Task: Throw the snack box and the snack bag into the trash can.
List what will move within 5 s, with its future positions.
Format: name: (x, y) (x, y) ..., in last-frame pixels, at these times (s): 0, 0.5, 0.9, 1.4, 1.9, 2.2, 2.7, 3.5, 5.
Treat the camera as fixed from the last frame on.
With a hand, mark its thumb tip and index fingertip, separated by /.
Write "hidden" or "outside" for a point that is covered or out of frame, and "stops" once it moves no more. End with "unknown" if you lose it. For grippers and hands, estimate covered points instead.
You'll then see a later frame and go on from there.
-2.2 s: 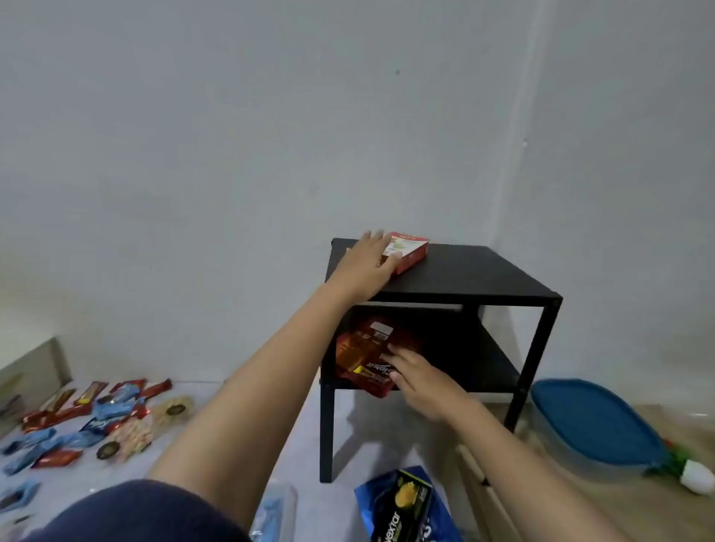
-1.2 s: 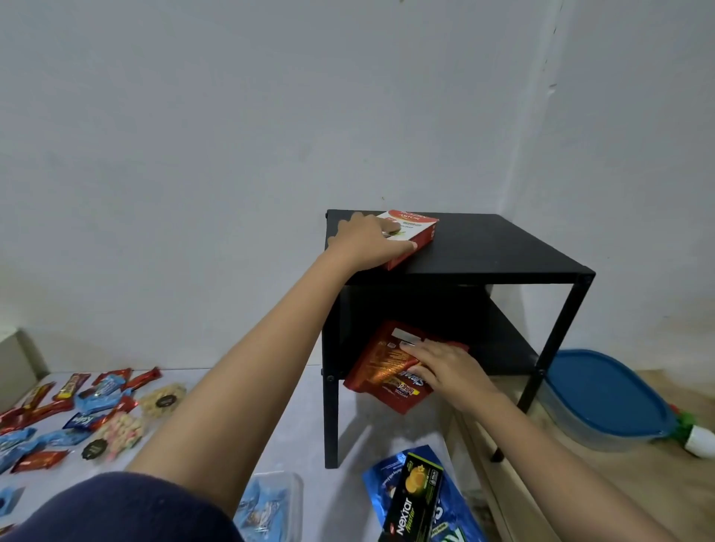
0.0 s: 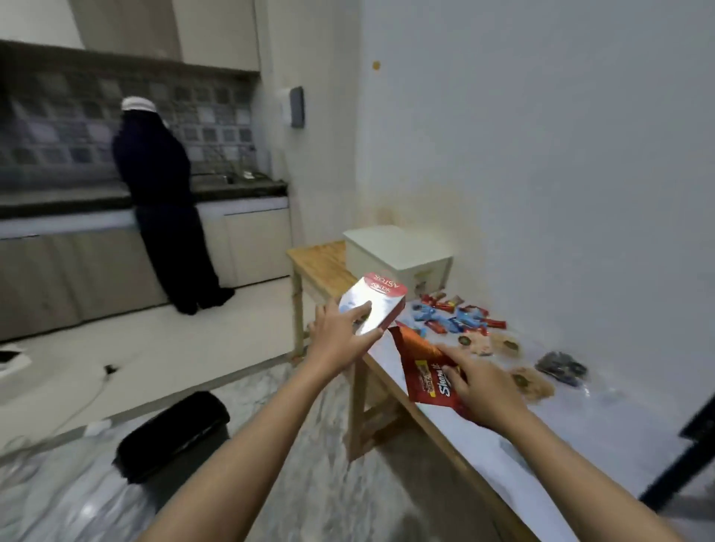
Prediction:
red and white Astor snack box: (370, 305) (122, 324) (116, 378) (153, 422) (154, 427) (141, 406) hidden hidden hidden
red Share It snack bag: (433, 374) (253, 330) (217, 365) (203, 427) (202, 417) (188, 435) stops
left hand: (386, 326)/(374, 300) (141, 336)/(129, 328) (128, 379)/(114, 384) (160, 413)/(155, 429) (162, 421)/(150, 430) (153, 379)/(143, 388) (207, 294)/(202, 296) (561, 497)/(566, 475) outside/(691, 536)
right hand: (444, 367)/(436, 341) (243, 309)/(243, 300) (207, 340)/(210, 338) (194, 398)/(196, 401) (193, 406)/(203, 405) (196, 364)/(200, 366) (249, 289)/(254, 290) outside outside

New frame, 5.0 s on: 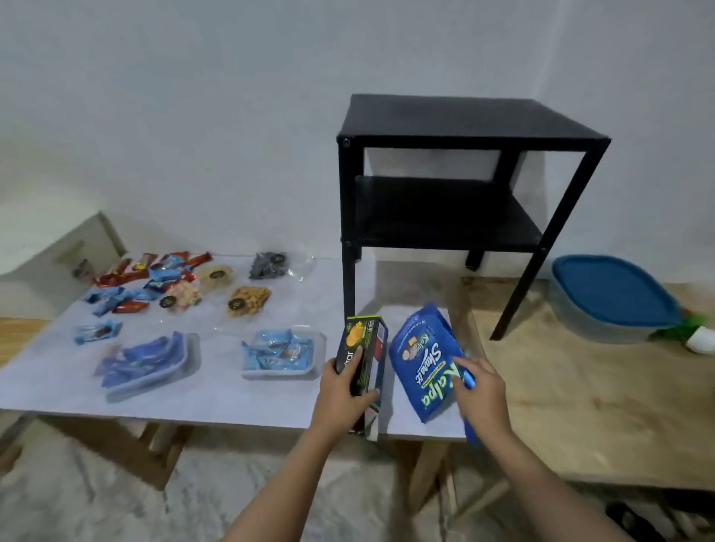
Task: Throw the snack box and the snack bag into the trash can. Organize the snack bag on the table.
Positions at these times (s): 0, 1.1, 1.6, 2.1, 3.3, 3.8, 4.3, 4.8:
black Nextar snack box: (361, 364) outside outside outside hidden hidden hidden hidden
blue Kalpa snack bag: (429, 364) outside outside outside outside outside hidden hidden
left hand: (379, 390)/(360, 345) outside outside outside outside outside outside (83, 317)/(84, 310)
right hand: (453, 379)/(454, 364) outside outside outside outside outside outside (150, 312)/(161, 301)

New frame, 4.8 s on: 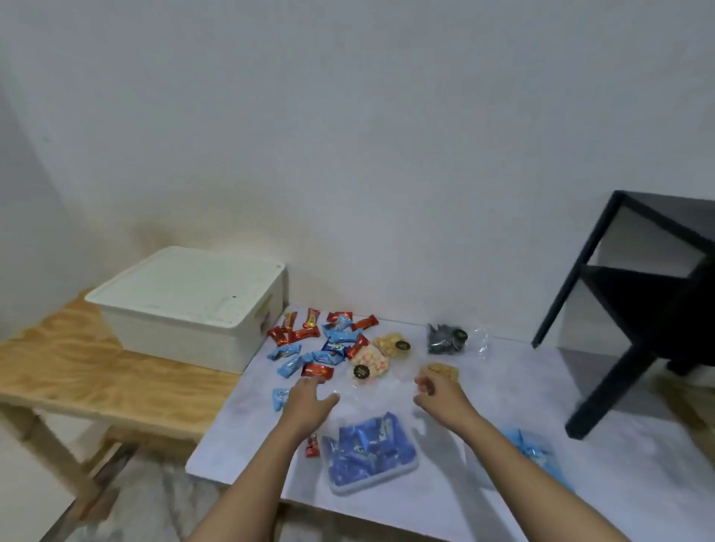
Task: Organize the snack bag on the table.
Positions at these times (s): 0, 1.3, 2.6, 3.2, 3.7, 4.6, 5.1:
clear pouch of pastel candies: (368, 364) (368, 354) (422, 317) (409, 317) (410, 318) (403, 335) (412, 342)
left hand: (339, 394)/(325, 381) (358, 337)/(365, 323) (406, 276)/(412, 275) (401, 268)/(404, 272) (404, 272)/(406, 277) (408, 297)/(410, 299) (410, 298)/(414, 304)
right hand: (418, 401)/(416, 386) (362, 360)/(368, 350) (449, 286)/(446, 288) (442, 288)/(441, 300) (440, 291)/(438, 299) (421, 300)/(419, 304) (421, 301)/(421, 306)

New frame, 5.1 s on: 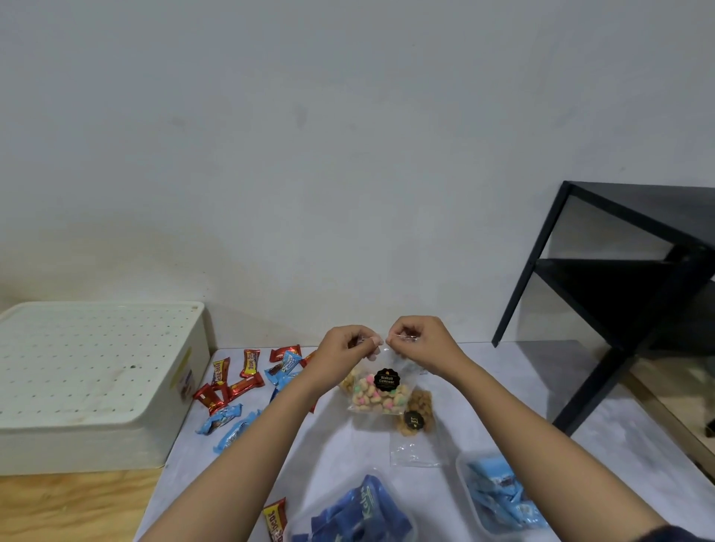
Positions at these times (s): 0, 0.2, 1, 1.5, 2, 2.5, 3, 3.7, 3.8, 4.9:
clear pouch of pastel candies: (382, 386) (380, 386) (370, 391) (360, 403) (356, 412) (360, 420) (374, 430) (382, 442) (378, 443) (369, 447)
left hand: (376, 338)/(381, 344) (376, 339)/(379, 344) (364, 344)/(369, 349) (355, 354)/(359, 366) (342, 368)/(347, 372) (346, 379)/(353, 383) (358, 389)/(356, 388) (377, 407)/(379, 412) (375, 406)/(378, 410) (367, 419)/(375, 425)
right hand: (389, 340)/(391, 346) (388, 341)/(389, 347) (379, 347)/(376, 352) (364, 358)/(367, 362) (377, 372)/(379, 375) (390, 386)/(387, 381) (399, 401)/(395, 405) (390, 425)/(391, 423) (386, 425)/(388, 423) (378, 427)/(378, 424)

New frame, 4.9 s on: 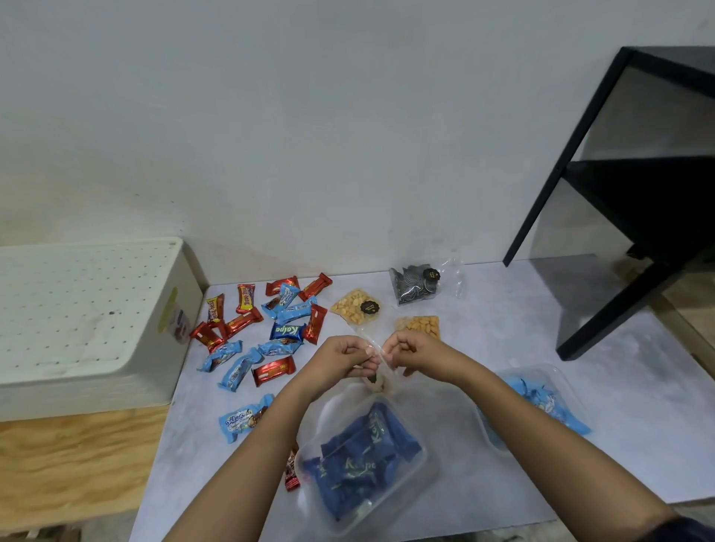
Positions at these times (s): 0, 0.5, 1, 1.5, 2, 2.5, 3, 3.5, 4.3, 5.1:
clear pouch of pastel candies: (375, 378) (374, 375) (367, 359) (422, 315) (394, 264) (368, 266) (364, 261) stops
clear pouch of pale yellow snacks: (359, 307) (359, 307) (359, 307) (359, 307) (359, 307) (359, 307) (365, 305) (356, 328) (369, 369) (372, 367)
left hand: (372, 352)/(381, 358) (369, 349)/(376, 352) (370, 362)/(342, 320) (397, 289)/(404, 277) (374, 245)/(376, 236) (349, 250)/(351, 247) (362, 311)/(350, 294) (357, 334)/(350, 330) (344, 342)/(349, 333) (343, 336)/(349, 336)
right hand: (384, 359)/(384, 357) (388, 353)/(384, 350) (389, 342)/(375, 338) (447, 276)/(448, 268) (416, 234)/(416, 230) (391, 235)/(387, 234) (393, 311)/(398, 303) (381, 307)/(367, 310) (403, 342)/(398, 339) (399, 340)/(401, 344)

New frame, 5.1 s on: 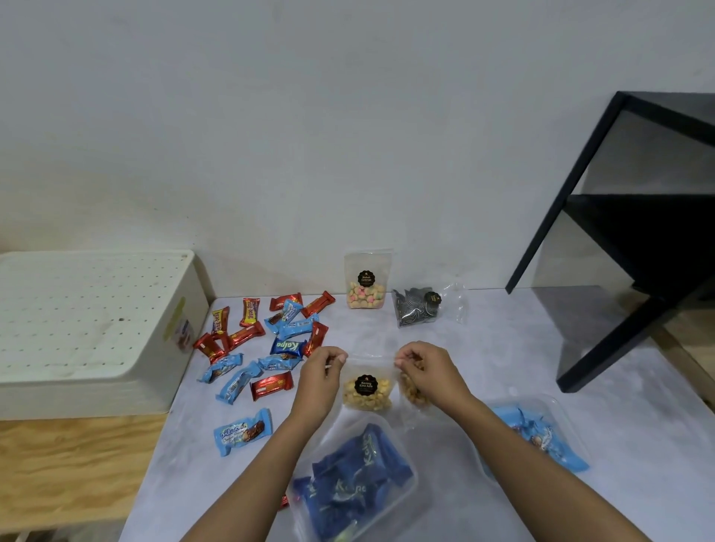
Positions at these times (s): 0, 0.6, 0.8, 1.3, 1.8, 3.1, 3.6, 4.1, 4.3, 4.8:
clear pouch of pale yellow snacks: (366, 388) (368, 388) (370, 391) (367, 392) (366, 398) (367, 403) (367, 404) (362, 395) stops
left hand: (340, 355)/(346, 355) (343, 356)/(350, 357) (343, 357)/(351, 359) (345, 357)/(352, 362) (355, 364)/(357, 366) (356, 366)/(364, 367) (355, 369)/(360, 367) (351, 358)/(353, 355) (352, 360)/(355, 357) (355, 352)/(355, 372)
right hand: (396, 362)/(396, 366) (401, 367)/(394, 370) (402, 367)/(397, 371) (386, 373)/(388, 377) (378, 372)/(376, 376) (368, 371)/(373, 375) (376, 373)/(372, 373) (400, 366)/(396, 367) (411, 367)/(397, 371) (395, 365)/(390, 369)

